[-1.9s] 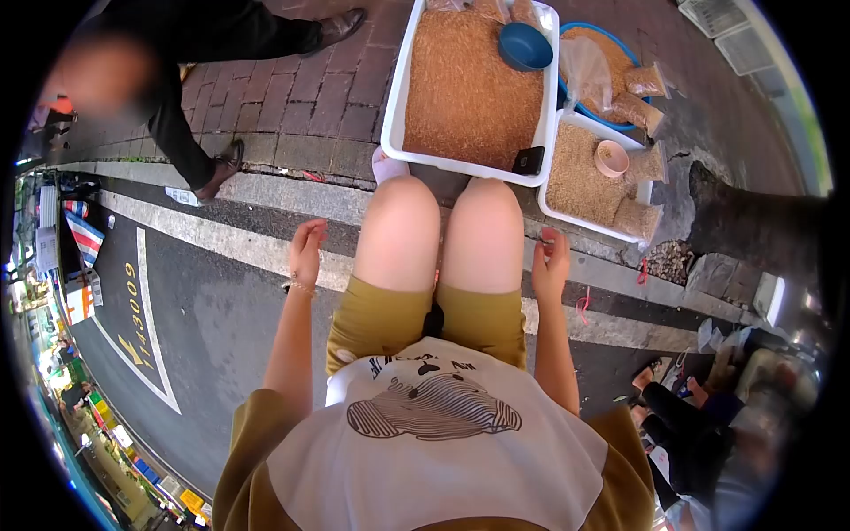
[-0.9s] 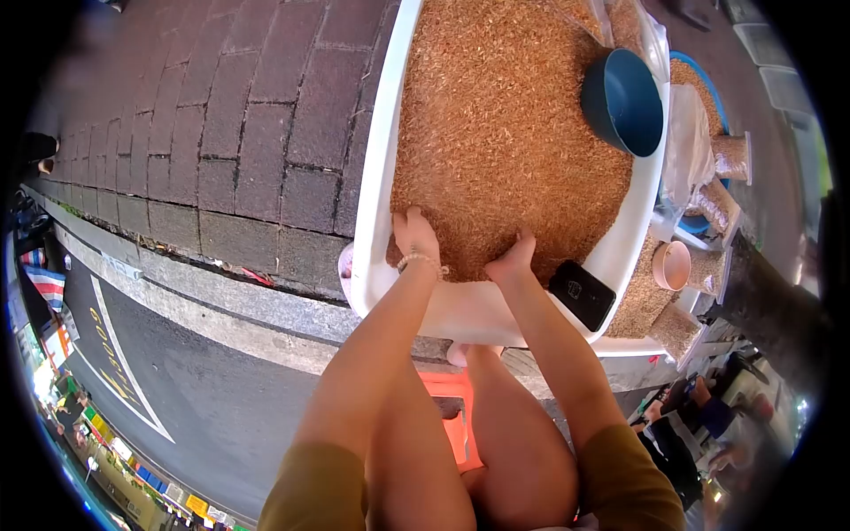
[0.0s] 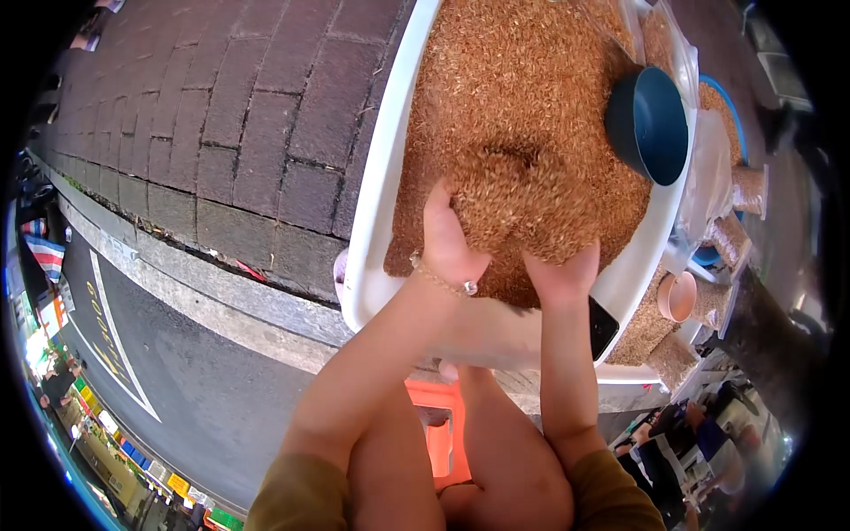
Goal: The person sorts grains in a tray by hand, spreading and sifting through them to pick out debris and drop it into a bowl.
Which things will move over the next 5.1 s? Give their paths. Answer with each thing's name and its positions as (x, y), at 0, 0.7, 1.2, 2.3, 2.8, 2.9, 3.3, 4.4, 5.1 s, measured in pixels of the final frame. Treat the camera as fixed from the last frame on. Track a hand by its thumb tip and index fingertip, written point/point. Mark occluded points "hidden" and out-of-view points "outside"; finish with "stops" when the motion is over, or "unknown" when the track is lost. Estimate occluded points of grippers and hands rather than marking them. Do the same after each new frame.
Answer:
reddish-brown grains: (518, 199) (508, 173) (504, 180) (511, 179) (522, 174) (526, 164) (527, 202) (516, 170) (529, 177)
left hand: (456, 171)/(491, 159) (458, 286)/(455, 266) (456, 273)/(453, 261) (460, 237)/(446, 247) (450, 237)/(431, 242) (449, 232)/(432, 231) (484, 210)/(468, 199) (450, 236)/(422, 228) (459, 282)/(427, 281)
right hand: (581, 209)/(561, 178) (539, 254)/(541, 236) (507, 255)/(516, 240) (480, 238)/(493, 236) (471, 240)/(480, 213) (462, 230)/(476, 202) (477, 262)/(486, 237) (465, 195)/(461, 190) (470, 271)/(476, 265)

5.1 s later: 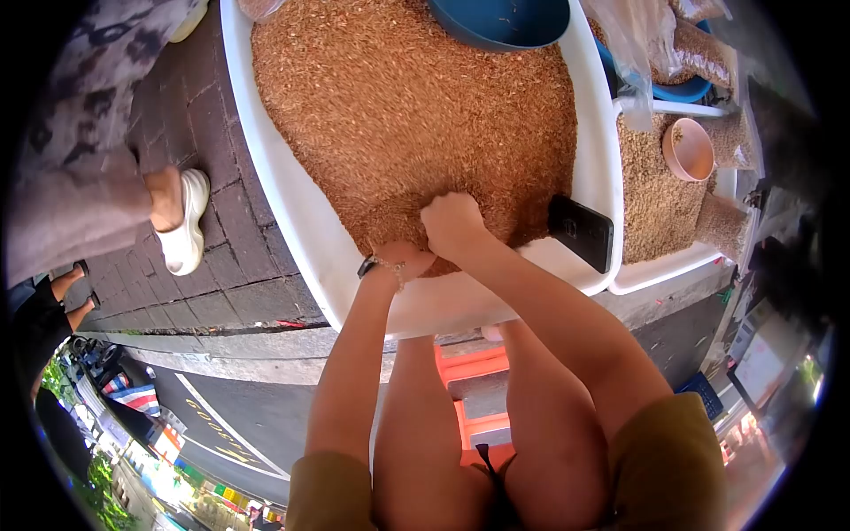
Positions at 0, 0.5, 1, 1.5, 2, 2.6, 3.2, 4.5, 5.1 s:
reddish-brown grains: (414, 133) (415, 135) (407, 140) (420, 155) stops
left hand: (437, 253)/(416, 264) (434, 249)/(422, 244) (418, 274)/(407, 232) (446, 284)/(436, 238) (205, 512)/(182, 502) (232, 516)/outside (229, 529)/outside outside/(371, 530) outside/(347, 525)
right hand: (437, 239)/(442, 230) (441, 241)/(454, 237) (451, 245)/(454, 233) (401, 282)/(387, 240) (485, 180)/(483, 167) (480, 182)/(476, 171) (477, 182)/(472, 172) (542, 358)/(540, 339) outside

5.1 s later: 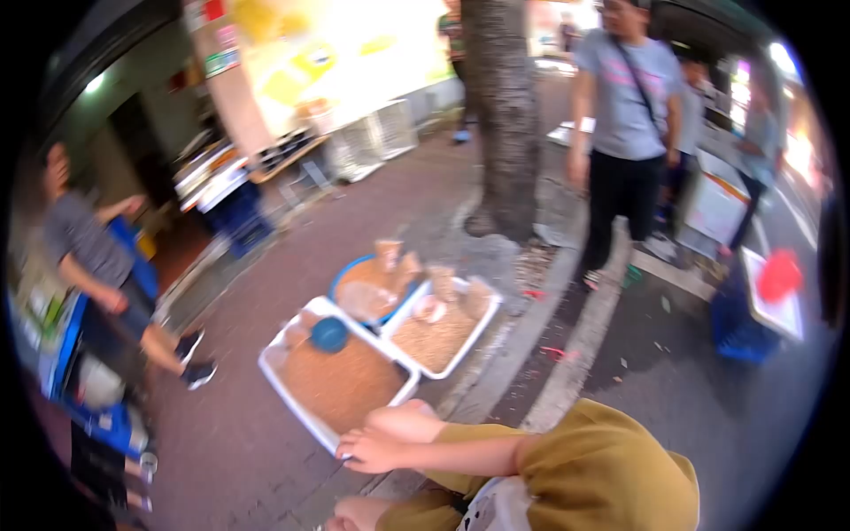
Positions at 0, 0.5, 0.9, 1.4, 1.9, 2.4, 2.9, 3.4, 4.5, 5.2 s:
reddish-brown grains: (339, 378) (339, 378) (339, 378) (339, 378) (339, 378) (339, 378) (346, 388) (352, 395) stops
left hand: (343, 523)/(340, 515) outside (347, 425)/(341, 419) (386, 424)/(383, 418) (398, 476)/(388, 470) (346, 412)/(342, 409) (365, 432)/(366, 436) (368, 430)/(370, 435) (364, 424)/(362, 423) (358, 418)/(366, 420)
right hand: (350, 460)/(344, 453) (361, 429)/(351, 422) (383, 412)/(374, 401) (397, 413)/(388, 405) (375, 509)/(356, 502) (326, 449)/(306, 447) (377, 407)/(380, 409) (308, 362)/(307, 361) (370, 412)/(368, 408) (365, 402)/(371, 409)

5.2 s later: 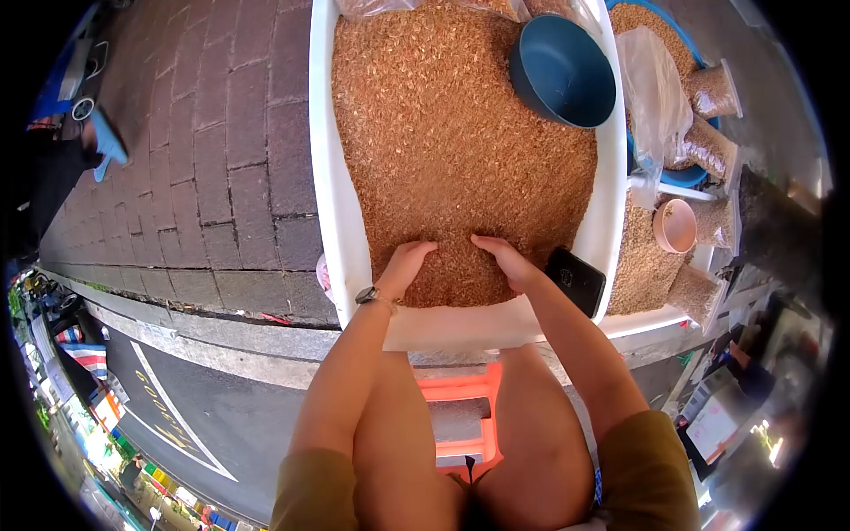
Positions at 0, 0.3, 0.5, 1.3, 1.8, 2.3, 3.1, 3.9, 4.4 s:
reddish-brown grains: (458, 186) (453, 243) (442, 176) (456, 161) (454, 173) (457, 178) (467, 180) (471, 229) (449, 159)
left hand: (432, 243)/(438, 248) (413, 221)/(432, 224) (386, 159)/(412, 149) (429, 428)/(449, 407) outside outside/(451, 530) (427, 254)/(404, 228) (419, 205)/(442, 202) (416, 160)/(393, 138)
right hand: (472, 236)/(463, 241) (477, 216)/(455, 219) (484, 145)/(453, 137) (470, 256)/(469, 246) (473, 244)/(473, 236) (474, 243)/(473, 236) (525, 216)/(540, 208) (507, 204)/(485, 196) (486, 136)/(472, 117)

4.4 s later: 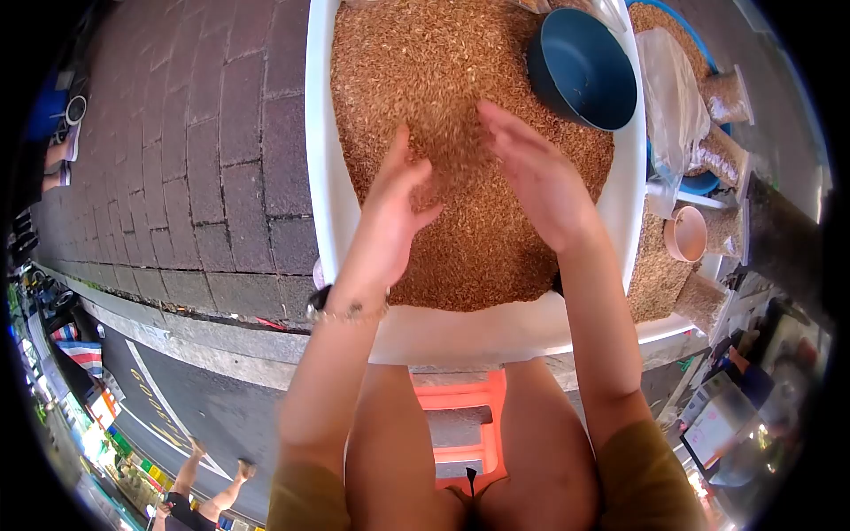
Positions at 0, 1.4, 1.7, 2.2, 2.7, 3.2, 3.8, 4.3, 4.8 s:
reddish-brown grains: (458, 159) (462, 184) (466, 187) (469, 173) (467, 154) (467, 168) (470, 172) (466, 168) (464, 162)
left hand: (426, 161)/(399, 135) (447, 282)/(439, 286) (444, 271)/(441, 269) (437, 261)/(429, 253) (437, 209)/(428, 193) (428, 221)/(426, 207) (428, 218)/(435, 202) (450, 214)/(428, 191) (448, 243)/(431, 242)
right hand: (504, 136)/(488, 114) (461, 239)/(458, 232) (470, 255)/(480, 260) (461, 242)/(469, 237) (460, 214)/(474, 219) (468, 207)/(480, 207) (465, 194)/(478, 187) (474, 202)/(486, 190) (464, 237)/(471, 227)

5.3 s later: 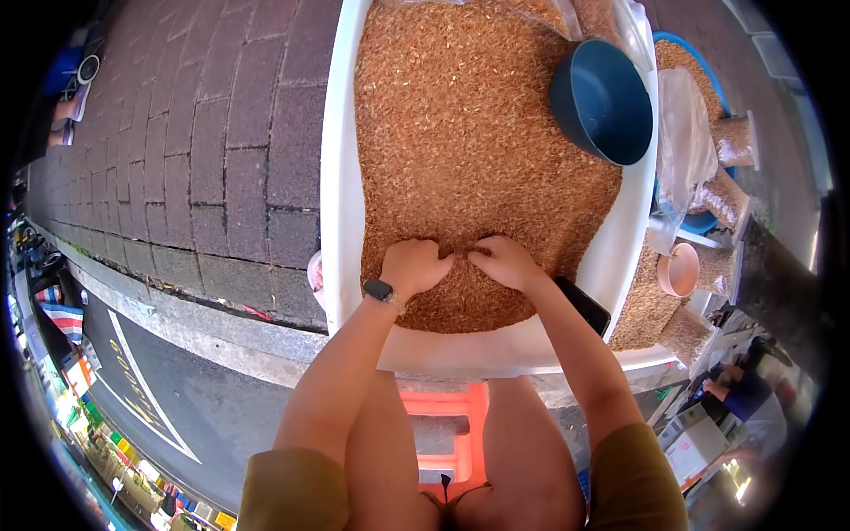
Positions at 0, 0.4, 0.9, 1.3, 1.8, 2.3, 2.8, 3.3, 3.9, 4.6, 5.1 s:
reddish-brown grains: (471, 173) (472, 176) (471, 162) (471, 164) (469, 160) (468, 159) (465, 174) (460, 198) (468, 218) stops
left hand: (452, 259)/(427, 267) (447, 254)/(434, 257) (449, 246)/(441, 240) (462, 211)/(450, 199) (466, 152)/(454, 138) (469, 130)/(457, 93) (465, 183)/(456, 164) (458, 199)/(453, 213) (413, 172)/(422, 177) (442, 216)/(416, 188) (476, 229)/(470, 188)
right hand: (467, 257)/(481, 265) (477, 258)/(480, 248) (469, 243)/(474, 223) (467, 210)/(484, 211) (483, 196)/(500, 193) (459, 170)/(478, 162) (452, 185)/(472, 172) (464, 185)/(465, 192) (518, 190)/(503, 176) (502, 215)/(520, 191) (486, 217)/(497, 187)

